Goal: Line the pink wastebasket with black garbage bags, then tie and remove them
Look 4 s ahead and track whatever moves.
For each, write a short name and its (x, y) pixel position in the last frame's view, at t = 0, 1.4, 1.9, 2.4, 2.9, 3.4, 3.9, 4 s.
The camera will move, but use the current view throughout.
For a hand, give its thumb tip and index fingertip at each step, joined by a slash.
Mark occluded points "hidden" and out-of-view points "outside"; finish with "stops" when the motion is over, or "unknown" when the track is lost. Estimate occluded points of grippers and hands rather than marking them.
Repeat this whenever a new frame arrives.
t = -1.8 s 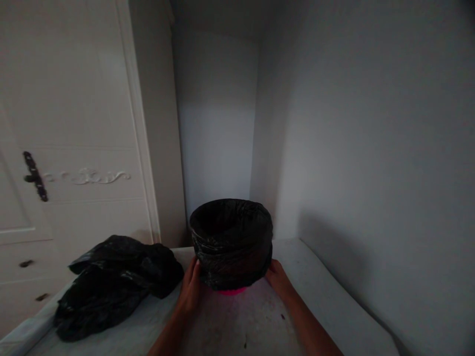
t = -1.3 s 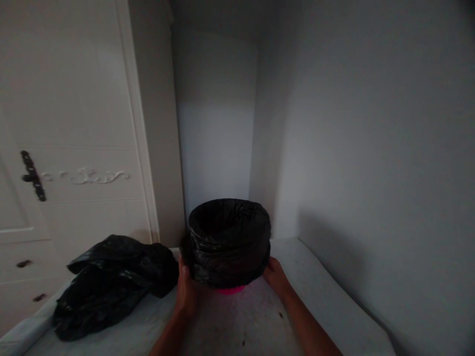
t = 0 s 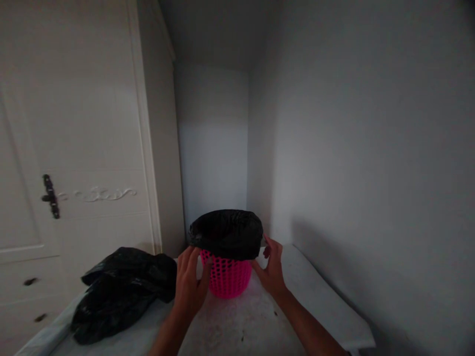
black garbage bag: (226, 234) (228, 226) (223, 230) (220, 227) (218, 230) (218, 231) (218, 234) (221, 235)
left hand: (206, 259)/(204, 247) (210, 223)/(211, 220) (197, 226)/(195, 232) unknown
right hand: (253, 255)/(265, 235) (244, 198)/(234, 193) (237, 209)/(237, 206) (229, 193)/(228, 197) (226, 221)/(227, 199) (232, 223)/(222, 218) (241, 213)/(231, 206) (245, 225)/(235, 219)

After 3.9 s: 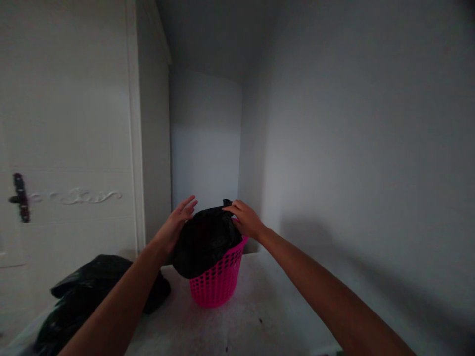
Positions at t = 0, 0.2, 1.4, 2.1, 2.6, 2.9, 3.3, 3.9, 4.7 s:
black garbage bag: (207, 240) (209, 242) (202, 232) (213, 228) (215, 228) (212, 229) (207, 231) (208, 232) (207, 238)
left hand: (197, 214)/(197, 200) (196, 235)/(190, 214) (170, 214)/(179, 216) (209, 226)/(201, 214) (212, 212)/(210, 215) (208, 217)/(205, 215) (194, 212)/(191, 214) (195, 199)/(198, 212) (199, 212)/(199, 215)
right hand: (230, 219)/(221, 212) (234, 231)/(224, 225) (222, 198)/(223, 205) (220, 192)/(221, 199) (222, 200)/(220, 197) (203, 214)/(202, 211) (211, 194)/(212, 203) (198, 207)/(203, 208) (197, 225)/(193, 214)

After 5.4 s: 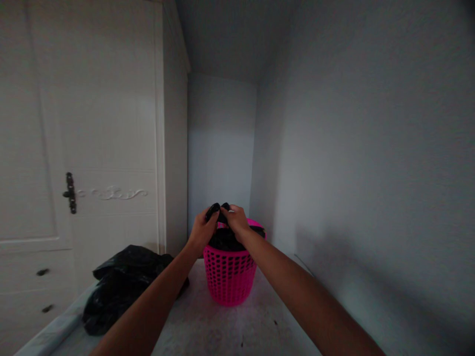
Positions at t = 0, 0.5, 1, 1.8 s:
left hand: (222, 211)/(220, 218) (219, 214)/(221, 215) (220, 209)/(218, 218) (205, 262)/(188, 251)
right hand: (219, 208)/(223, 211) (221, 229)/(219, 227) (221, 221)/(212, 220) (228, 238)/(226, 220)

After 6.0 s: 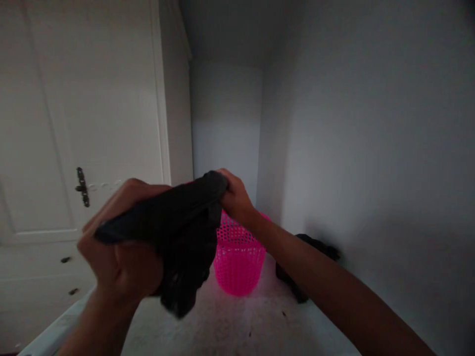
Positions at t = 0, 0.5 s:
black garbage bag: (180, 232) (240, 214)
left hand: (141, 207)/(173, 199) (218, 210)/(214, 223)
right hand: (213, 186)/(211, 188) (274, 208)/(264, 196)

